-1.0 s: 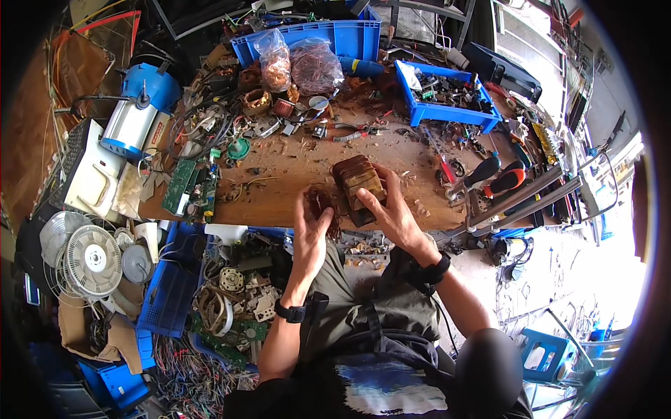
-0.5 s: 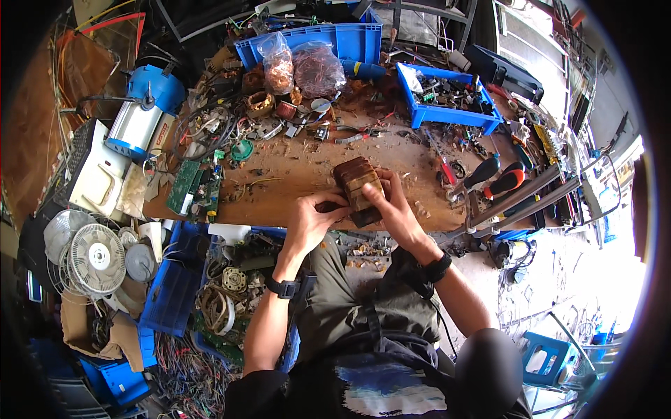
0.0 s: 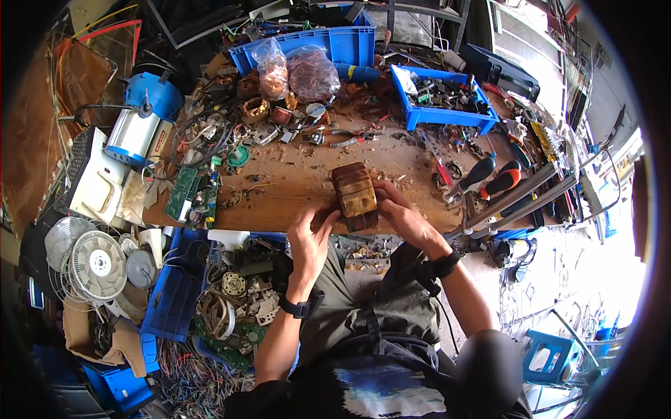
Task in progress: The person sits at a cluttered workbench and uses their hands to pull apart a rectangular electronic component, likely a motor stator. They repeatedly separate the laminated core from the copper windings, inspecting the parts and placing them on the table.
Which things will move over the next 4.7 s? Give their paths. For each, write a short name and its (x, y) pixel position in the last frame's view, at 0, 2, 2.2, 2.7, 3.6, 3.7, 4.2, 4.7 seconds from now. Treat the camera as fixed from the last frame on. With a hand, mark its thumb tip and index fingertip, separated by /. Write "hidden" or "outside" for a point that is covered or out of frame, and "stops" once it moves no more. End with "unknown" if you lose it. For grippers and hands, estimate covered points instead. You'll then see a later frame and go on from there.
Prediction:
coiled bundle of copper wire: (323, 217) (332, 214) (334, 202) (387, 201) (323, 198) (313, 194) (324, 205) (335, 203)
left hand: (330, 214)/(326, 206) (330, 224)/(330, 200) (341, 213)/(345, 195) (336, 213)/(340, 202) (325, 213)/(316, 185) (318, 214)/(312, 188) (318, 216)/(315, 194) (337, 229)/(334, 186)
right hand: (378, 210)/(365, 188) (374, 202)/(382, 181) (386, 196)/(382, 182) (377, 202)/(373, 192) (322, 196)/(326, 173) (329, 195)/(336, 164) (365, 199)/(376, 190) (377, 214)/(379, 187)

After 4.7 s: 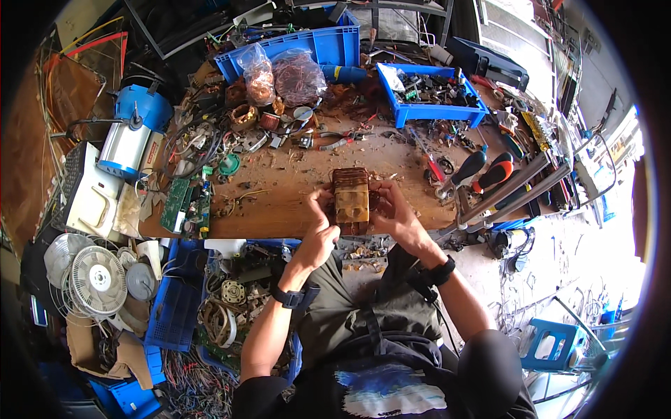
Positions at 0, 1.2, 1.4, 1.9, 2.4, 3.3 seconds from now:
coiled bundle of copper wire: (328, 206) (309, 195) (314, 204) (324, 210) (408, 188) (314, 200)
left hand: (331, 232)/(326, 189) (303, 217)/(296, 194) (306, 224)/(304, 204) (329, 228)/(322, 193) (353, 234)/(327, 185) (321, 214)/(312, 190)
right hand: (370, 216)/(371, 188) (337, 203)/(340, 172) (352, 199)/(352, 173) (375, 212)/(367, 195) (403, 186)/(409, 175) (322, 203)/(331, 184)

